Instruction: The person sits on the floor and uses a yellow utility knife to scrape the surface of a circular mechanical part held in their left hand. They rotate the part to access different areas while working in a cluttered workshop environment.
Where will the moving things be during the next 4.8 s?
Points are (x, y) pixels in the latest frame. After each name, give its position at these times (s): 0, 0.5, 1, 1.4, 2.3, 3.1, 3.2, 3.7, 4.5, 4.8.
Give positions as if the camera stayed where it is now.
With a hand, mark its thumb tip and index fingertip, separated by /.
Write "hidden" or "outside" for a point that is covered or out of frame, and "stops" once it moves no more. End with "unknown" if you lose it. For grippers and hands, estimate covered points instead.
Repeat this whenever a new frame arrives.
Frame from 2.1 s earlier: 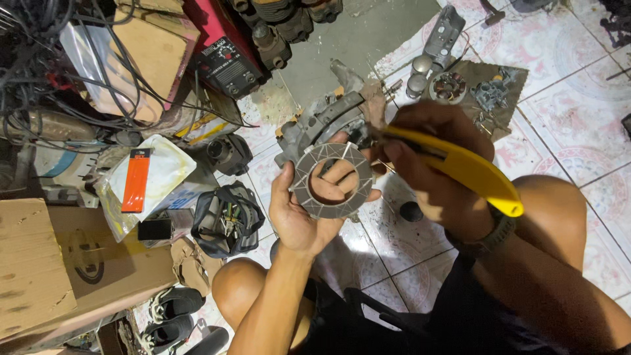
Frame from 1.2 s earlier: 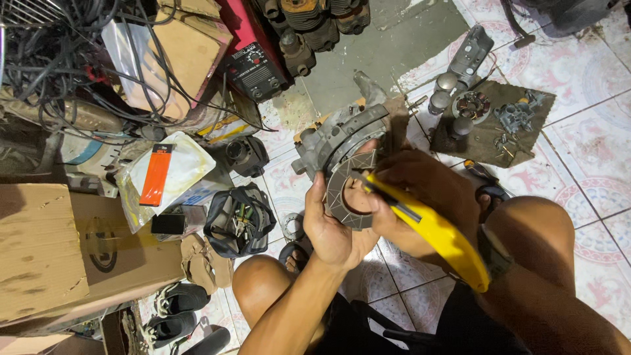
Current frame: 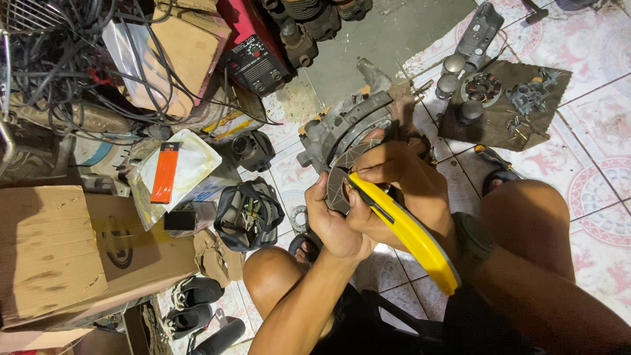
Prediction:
yellow utility knife: (408, 228) (410, 226) (409, 228) (406, 234) (407, 247) (408, 254) (410, 255) (412, 255) (404, 259) (418, 249)
left hand: (327, 182)/(366, 146) (328, 186)/(361, 150) (329, 186)/(368, 148) (329, 186)/(370, 150) (322, 180)/(367, 156) (329, 176)/(369, 151) (330, 177)/(369, 151) (329, 149)/(342, 133) (358, 208)/(348, 171) (336, 189)/(345, 153)
right hand: (352, 197)/(371, 185) (353, 195)/(372, 183) (357, 195)/(376, 183) (359, 191)/(375, 193) (369, 182)/(373, 196) (369, 191)/(374, 207) (373, 195)/(375, 210) (369, 197)/(378, 210) (360, 204)/(368, 211) (360, 207)/(371, 202)

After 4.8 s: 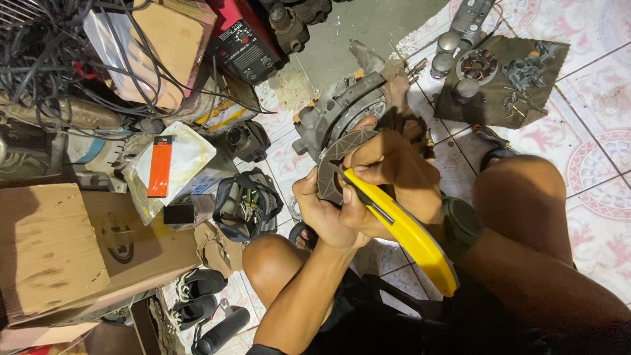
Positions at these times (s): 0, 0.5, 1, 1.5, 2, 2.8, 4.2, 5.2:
yellow utility knife: (404, 227) (400, 222) (398, 222) (392, 227) (395, 232) (395, 236) (395, 245) (395, 246)
left hand: (325, 173)/(333, 135) (325, 172)/(339, 133) (325, 175)/(347, 134) (324, 177)/(353, 135) (326, 178)/(361, 137) stops
right hand: (345, 187)/(357, 182) (337, 182)/(355, 175) (339, 176)/(355, 175) (348, 164)/(358, 180) (355, 159)/(361, 178) (354, 172)/(361, 187) (350, 186)/(361, 196) (347, 187)/(358, 197)

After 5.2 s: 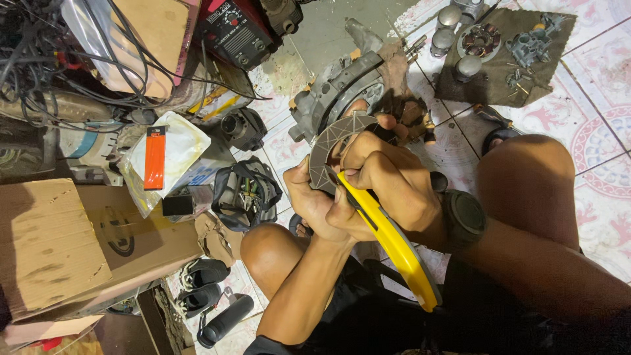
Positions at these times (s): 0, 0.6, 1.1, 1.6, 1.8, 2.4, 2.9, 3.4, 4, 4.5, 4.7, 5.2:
yellow utility knife: (392, 237) (388, 239) (387, 237) (388, 235) (388, 233) (390, 226) (390, 222) (391, 233) (388, 243) (386, 242) stops
left hand: (308, 167)/(356, 119) (307, 165)/(354, 120) (308, 166)/(359, 119) (308, 169)/(348, 129) (352, 158)/(330, 126) (352, 168)/(323, 157) (333, 176)/(336, 139) (320, 176)/(340, 142) (312, 174)/(339, 147) (309, 173)/(341, 152) (307, 173)/(341, 152) (342, 179)/(307, 156)
right hand: (340, 175)/(353, 186) (337, 177)/(349, 186) (347, 186)/(355, 188) (338, 190)/(355, 183) (338, 187)/(357, 180) (338, 186)/(359, 174) (354, 171)/(356, 164) (337, 192)/(359, 184) (340, 183)/(344, 197) (344, 189)/(345, 193) (347, 188)/(346, 191) (347, 182)/(345, 177)

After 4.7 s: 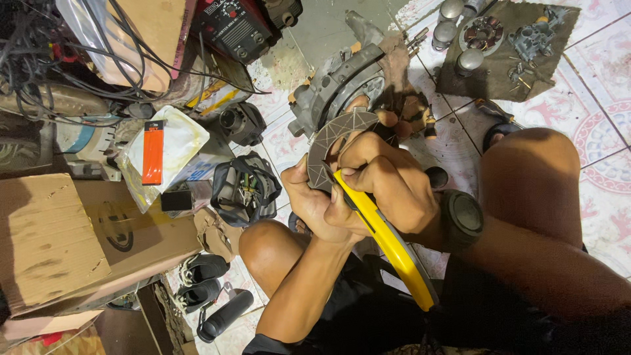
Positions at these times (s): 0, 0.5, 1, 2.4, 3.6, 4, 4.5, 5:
yellow utility knife: (387, 236) (386, 233) (385, 232) (392, 233) (399, 245) stops
left hand: (308, 166)/(343, 145) (343, 172)/(308, 149) (334, 168)/(316, 145) (329, 176)/(342, 138) (313, 175)/(354, 154) (313, 178)/(349, 148) (308, 173)/(346, 144) (313, 174)/(351, 140)
right hand: (349, 181)/(347, 184) (348, 175)/(346, 170) (350, 159)/(352, 173) (354, 165)/(359, 182) (349, 207)/(366, 194) (350, 204)/(363, 195) (350, 198)/(362, 192) (350, 196)/(362, 198)

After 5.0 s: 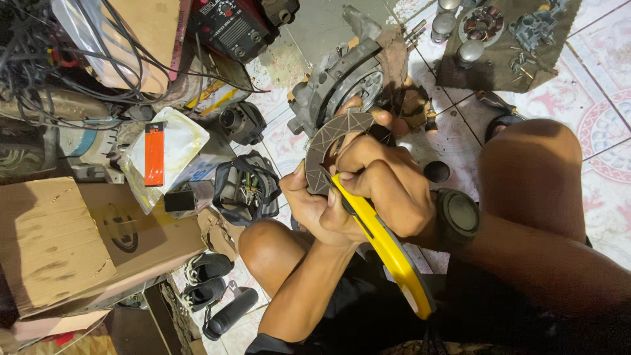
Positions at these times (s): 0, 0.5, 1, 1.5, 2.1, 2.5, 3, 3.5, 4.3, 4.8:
yellow utility knife: (385, 242) (382, 236) (383, 232) (381, 226) (390, 238) (386, 233) (415, 238) (406, 240) stops
left hand: (307, 172)/(344, 137) (322, 181)/(347, 129) (316, 176)/(353, 120) (317, 176)/(348, 120) (326, 185)/(360, 119) (319, 181)/(360, 122) (305, 179)/(351, 124) (300, 175)/(359, 112) (301, 174)/(354, 119) (297, 178)/(361, 115)
right hand: (339, 194)/(353, 195) (343, 182)/(354, 179) (337, 182)/(353, 177) (341, 176)/(356, 175) (335, 193)/(356, 188) (342, 179)/(352, 182) (343, 187)/(358, 181) (336, 201)/(353, 191) (338, 202)/(359, 192) (337, 199)/(355, 185)

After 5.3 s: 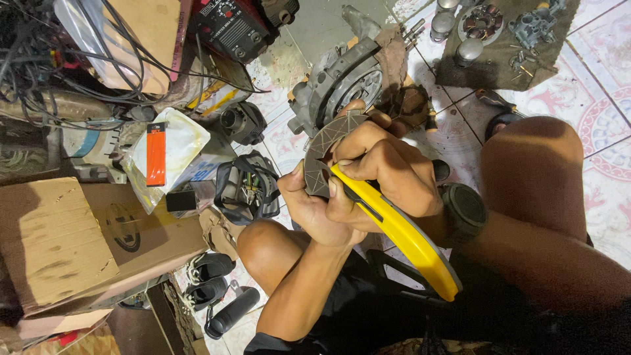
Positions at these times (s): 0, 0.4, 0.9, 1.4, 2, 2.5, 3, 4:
yellow utility knife: (400, 229) (404, 225) (404, 216) (412, 218) (407, 222) (409, 223) (412, 220) (415, 228)
left hand: (316, 177)/(340, 135) (309, 176)/(343, 129) (313, 176)/(337, 130) (305, 178)/(329, 176) (308, 179)/(333, 161) (311, 177)/(337, 152) (308, 178)/(330, 160) (303, 176)/(338, 135)
right hand: (334, 185)/(345, 167) (334, 185)/(357, 170) (334, 180)/(357, 163) (334, 184)/(346, 155) (337, 188)/(355, 165) (338, 177)/(361, 169) (339, 176)/(363, 171) (337, 181)/(361, 179)

